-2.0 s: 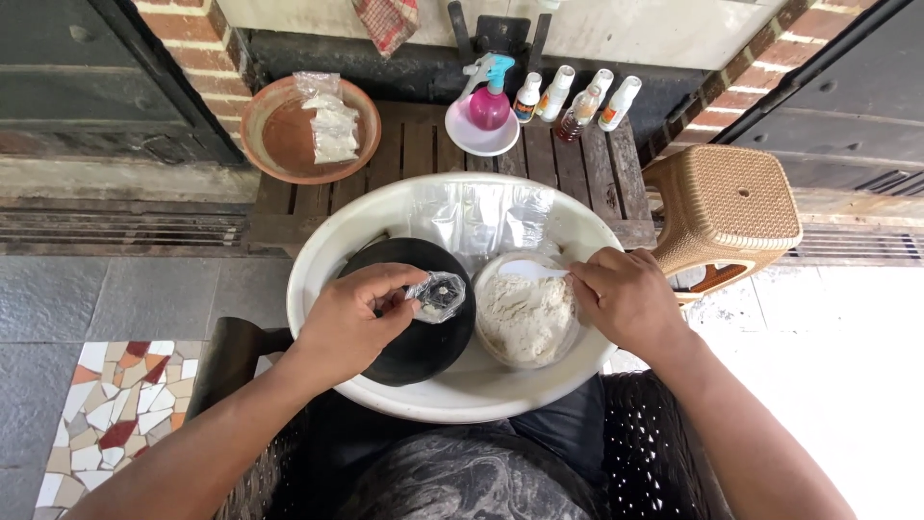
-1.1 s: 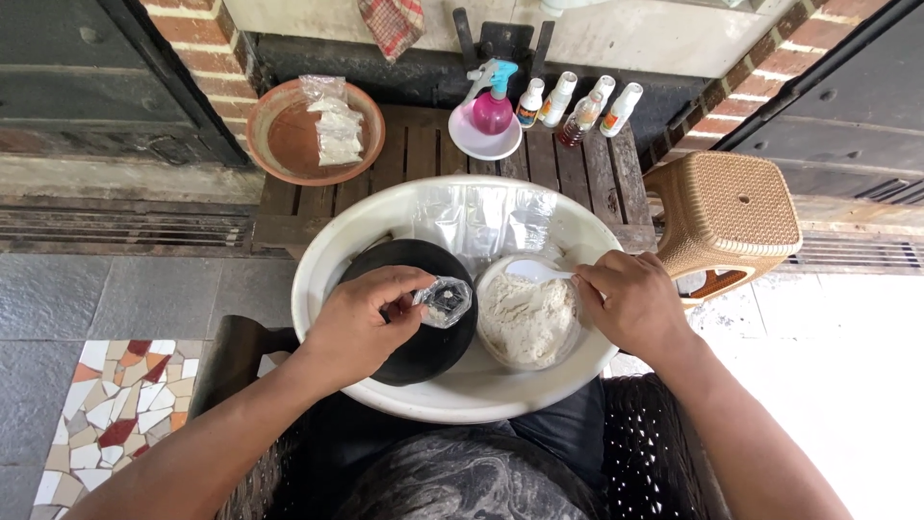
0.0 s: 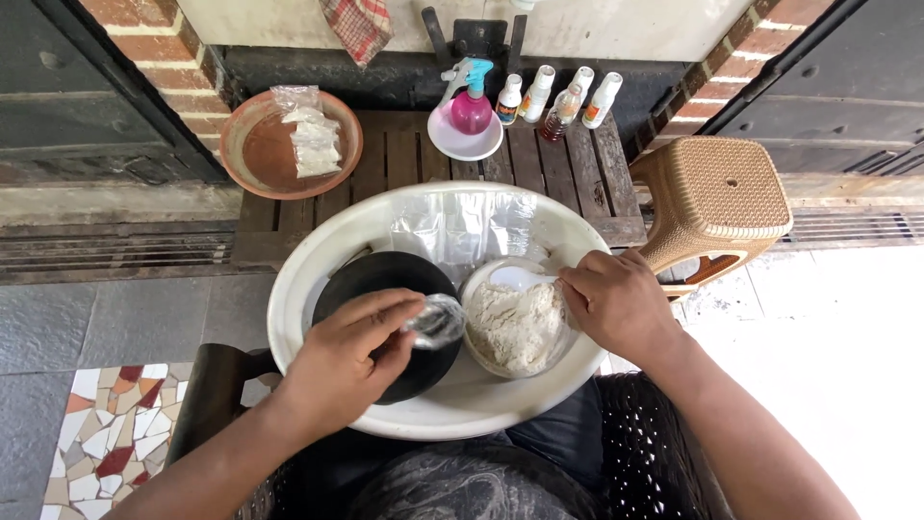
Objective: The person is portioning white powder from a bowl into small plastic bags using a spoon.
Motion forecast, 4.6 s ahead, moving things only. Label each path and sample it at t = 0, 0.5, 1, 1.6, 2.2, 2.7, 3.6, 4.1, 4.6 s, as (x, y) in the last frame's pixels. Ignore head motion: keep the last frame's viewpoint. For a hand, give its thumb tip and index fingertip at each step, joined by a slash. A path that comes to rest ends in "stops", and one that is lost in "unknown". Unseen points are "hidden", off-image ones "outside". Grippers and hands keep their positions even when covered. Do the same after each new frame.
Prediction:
white plastic spoon: (528, 279) (527, 280) (486, 305) (424, 320) (517, 283) (544, 306) stops
small clear plastic bag with powder: (435, 321) (428, 319) (432, 325) (435, 336) (430, 327) (415, 306) (414, 299) (417, 291) (430, 291)
left hand: (411, 334)/(421, 302) (404, 329)/(416, 304) (411, 336)/(422, 308) (419, 333)/(428, 308) (402, 329)/(418, 311) (390, 320)/(404, 289) (383, 299)/(388, 313) (384, 297)/(397, 290) (410, 327)/(393, 302)
right hand: (570, 282)/(561, 280) (570, 285)/(566, 282) (556, 299)/(543, 298) (501, 318)/(498, 311) (571, 274)/(566, 278) (457, 303)/(447, 301) (443, 304)/(439, 303) (428, 308)/(428, 309) (433, 306)/(430, 299)

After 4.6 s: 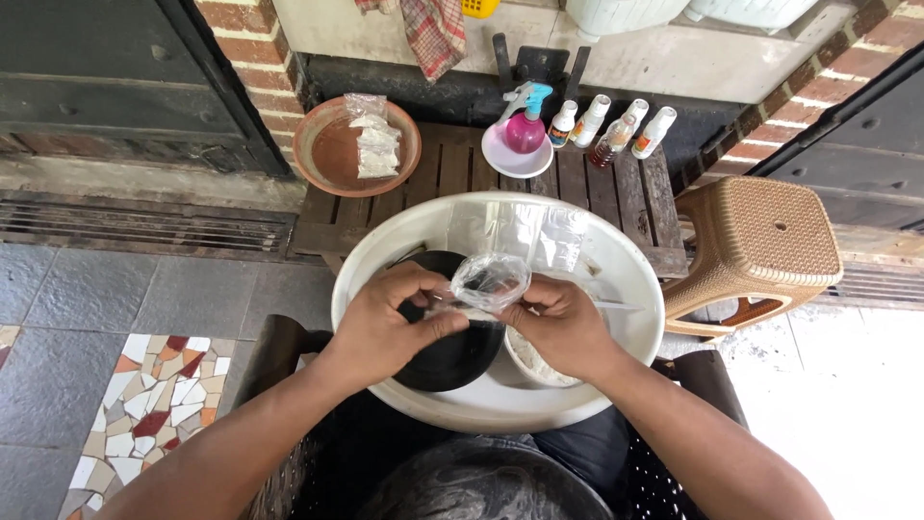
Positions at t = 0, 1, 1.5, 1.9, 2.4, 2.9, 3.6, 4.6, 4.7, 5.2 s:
white plastic spoon: (612, 305) (612, 305) (612, 305) (612, 305) (612, 305) (612, 305) (612, 305) (612, 305) (612, 305) (565, 302)
small clear plastic bag with powder: (485, 289) (478, 303) (478, 303) (465, 305) (450, 298) (449, 291) (442, 301) (447, 310) (451, 298) (457, 306)
left hand: (464, 320)/(450, 295) (456, 309)/(458, 308) (454, 310)/(459, 320) (459, 316)/(449, 263) (428, 293)/(426, 287) (435, 297)/(423, 294) (425, 303)/(417, 311) (439, 309)/(445, 296) stops
right hand: (487, 303)/(484, 297) (457, 331)/(446, 271) (455, 321)/(440, 280) (481, 294)/(468, 279) (464, 288)/(457, 272) (473, 277)/(467, 276) (464, 301)/(455, 298) (463, 316)/(467, 317) (468, 307)/(459, 302) (607, 320)/(606, 310)

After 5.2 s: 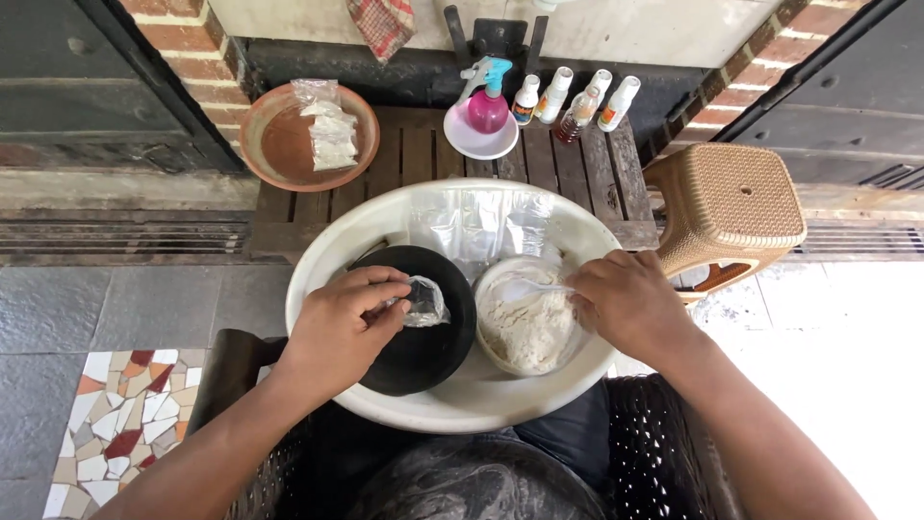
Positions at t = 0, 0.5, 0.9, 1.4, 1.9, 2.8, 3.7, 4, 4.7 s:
white plastic spoon: (534, 289) (533, 281) (534, 267) (552, 254) (549, 260) (549, 261) (554, 264) (528, 271) (430, 280)
small clear plastic bag with powder: (422, 302) (425, 293) (426, 294) (427, 294) (432, 297) (433, 302) (435, 302) (441, 307) (435, 301)
left hand: (405, 302)/(409, 290) (395, 299)/(413, 284) (396, 306)/(412, 283) (398, 309)/(413, 280) (403, 310)/(417, 284) (408, 316)/(422, 287) (413, 320)/(421, 286) (423, 323)/(433, 288) (419, 314)/(430, 288)
right hand: (579, 301)/(578, 291) (579, 291)/(573, 288) (579, 287)/(569, 268) (576, 266)/(585, 272) (577, 272)/(582, 274) (578, 271)/(581, 275) (585, 275)/(586, 269) (572, 283)/(572, 274) (485, 308)/(480, 295)

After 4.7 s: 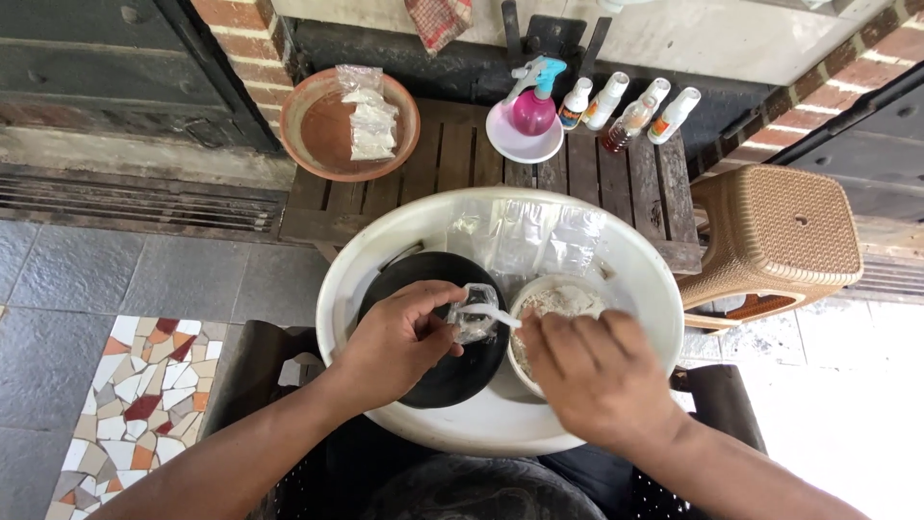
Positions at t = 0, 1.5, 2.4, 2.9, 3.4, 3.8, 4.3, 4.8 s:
white plastic spoon: (491, 312) (581, 291) (538, 309) (493, 315) (577, 299) (571, 310) hidden hidden
small clear plastic bag with powder: (474, 315) (472, 314) (477, 320) (472, 321) (473, 319) (477, 315) (470, 307) (454, 292)
left hand: (456, 328)/(468, 300) (447, 334)/(460, 298) (457, 338)/(469, 299) (456, 331)/(467, 302) (443, 332)/(460, 307) (445, 338)/(466, 314) (456, 345)/(431, 252) (456, 331)/(468, 303)
right hand: (531, 334)/(527, 318) (619, 299)/(621, 296) (584, 315)/(585, 310) (538, 334)/(538, 323) (630, 305)/(621, 303) (613, 312)/(602, 295) (487, 322)/(491, 326) (482, 308)/(483, 303)

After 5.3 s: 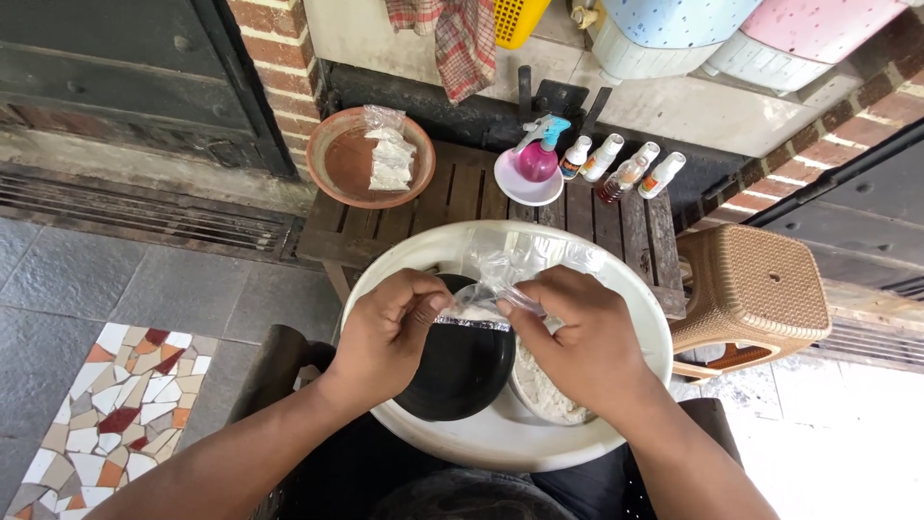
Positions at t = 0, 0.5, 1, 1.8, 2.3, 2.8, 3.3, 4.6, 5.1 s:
small clear plastic bag with powder: (476, 303) (486, 299) (472, 314) (468, 299) (450, 194) (405, 152) (390, 182) (414, 188) (414, 188)
left hand: (440, 290)/(452, 294) (474, 315)/(474, 298) (461, 308)/(463, 294) (437, 301)/(446, 273) (420, 183)/(429, 179) (386, 134)/(389, 136) (367, 175)/(376, 179) (482, 294)/(469, 294) (471, 260)/(464, 255)
right hand: (512, 300)/(507, 306) (503, 302)/(501, 304) (508, 312)/(492, 293) (491, 292)/(503, 274) (482, 209)/(483, 202) (592, 208)/(595, 173) (764, 332)/(757, 315) (589, 313)/(589, 302) (570, 276)/(579, 242)

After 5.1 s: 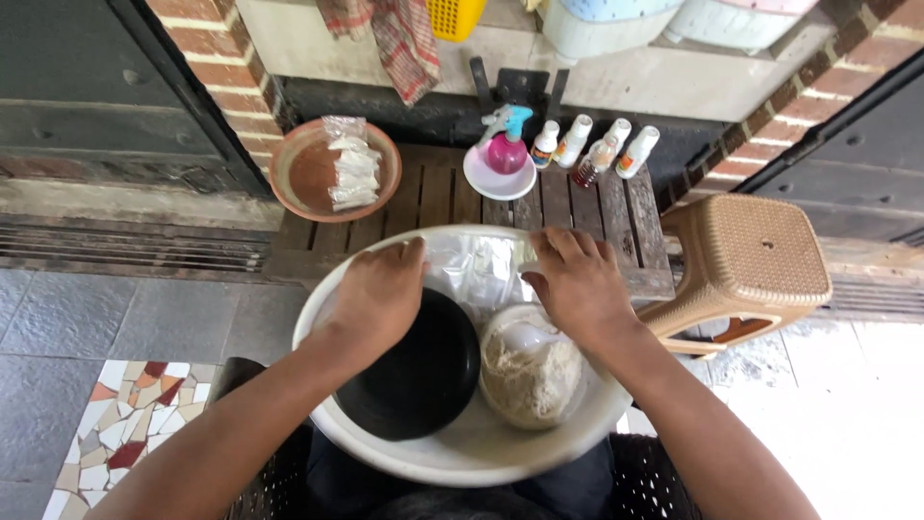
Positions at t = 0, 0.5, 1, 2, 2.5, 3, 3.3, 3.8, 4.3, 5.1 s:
empty clear plastic bag: hidden hidden (469, 283) (366, 229) (466, 315) (521, 374) (514, 369) (521, 375) (520, 362) (496, 363)
left hand: (421, 268)/(414, 264) (444, 265)/(448, 261) (456, 244)/(458, 215) (325, 170)/(349, 187) (450, 292)/(438, 324) (475, 308)/(486, 314) (483, 310)/(478, 323) (476, 302)/(475, 305) (487, 302)/(470, 332) (494, 302)/(488, 321)
right hand: (527, 273)/(532, 238) (511, 272)/(508, 234) (501, 285)/(499, 287) (507, 270)/(500, 233) (487, 402)/(500, 240) (498, 310)/(481, 314) (482, 313)/(473, 306) (515, 281)/(505, 306) (509, 289)/(518, 327) (502, 301)/(506, 307)

